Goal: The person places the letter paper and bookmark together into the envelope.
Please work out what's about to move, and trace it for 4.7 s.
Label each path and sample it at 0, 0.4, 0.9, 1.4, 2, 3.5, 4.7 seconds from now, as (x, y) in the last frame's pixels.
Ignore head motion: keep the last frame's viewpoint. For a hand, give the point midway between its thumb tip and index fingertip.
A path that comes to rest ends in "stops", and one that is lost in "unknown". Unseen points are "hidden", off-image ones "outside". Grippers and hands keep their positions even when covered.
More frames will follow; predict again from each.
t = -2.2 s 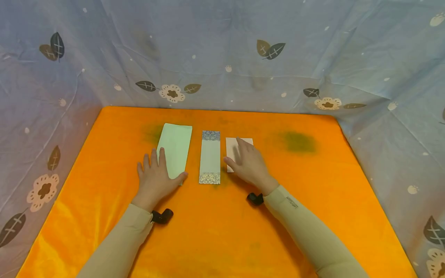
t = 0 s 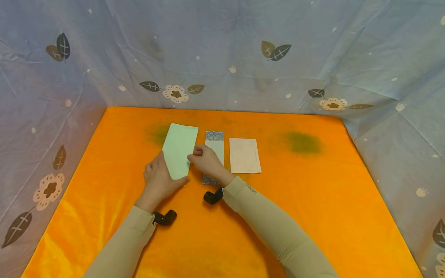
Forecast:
light green envelope: (178, 153) (177, 154) (181, 156) (185, 155) (188, 158) (185, 161) (180, 167)
left hand: (174, 165) (168, 161) (174, 161) (181, 163) (182, 169) (177, 170) (178, 171)
right hand: (191, 151) (192, 151) (196, 153) (197, 153) (209, 147) (213, 144) (214, 149)

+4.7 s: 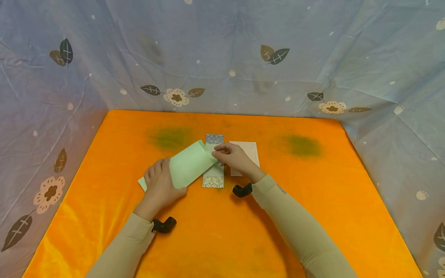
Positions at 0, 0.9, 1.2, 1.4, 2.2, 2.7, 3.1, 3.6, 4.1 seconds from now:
right hand: (214, 152) (244, 140) (248, 140) (249, 143) (249, 147) stops

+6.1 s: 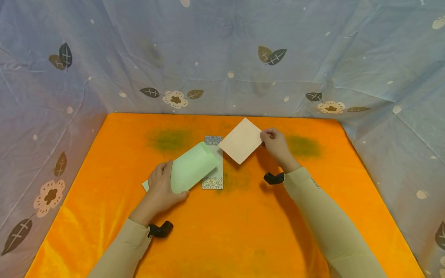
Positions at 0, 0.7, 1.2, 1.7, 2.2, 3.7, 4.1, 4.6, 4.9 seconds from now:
pale pink letter paper: (241, 141) (229, 136) (226, 139) (226, 143) (224, 141) (220, 146) stops
right hand: (263, 132) (251, 136) (248, 138) (248, 139) (247, 138) (239, 142) (237, 145) (235, 146) (234, 148)

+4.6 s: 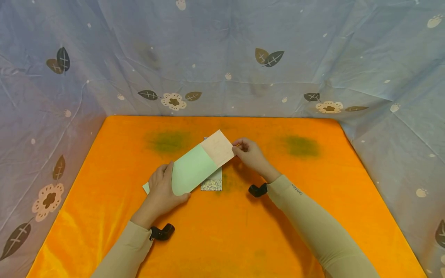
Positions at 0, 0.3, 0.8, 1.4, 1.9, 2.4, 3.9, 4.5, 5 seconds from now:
right hand: (233, 147) (232, 149) (230, 151) (227, 153) (226, 154) (226, 154) (221, 159) stops

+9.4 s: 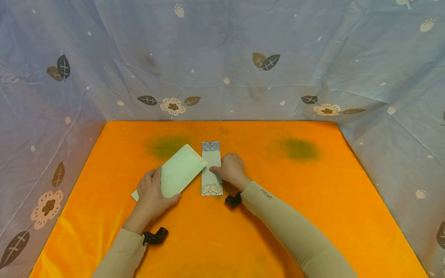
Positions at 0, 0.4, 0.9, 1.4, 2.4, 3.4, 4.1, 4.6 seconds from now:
bookmark with patterned ends: (211, 168) (211, 166) (215, 166) (226, 167) (227, 154) (230, 149) (232, 147) (235, 144)
right hand: (217, 167) (216, 166) (219, 161) (228, 162) (234, 150) (239, 146) (240, 146) (242, 142)

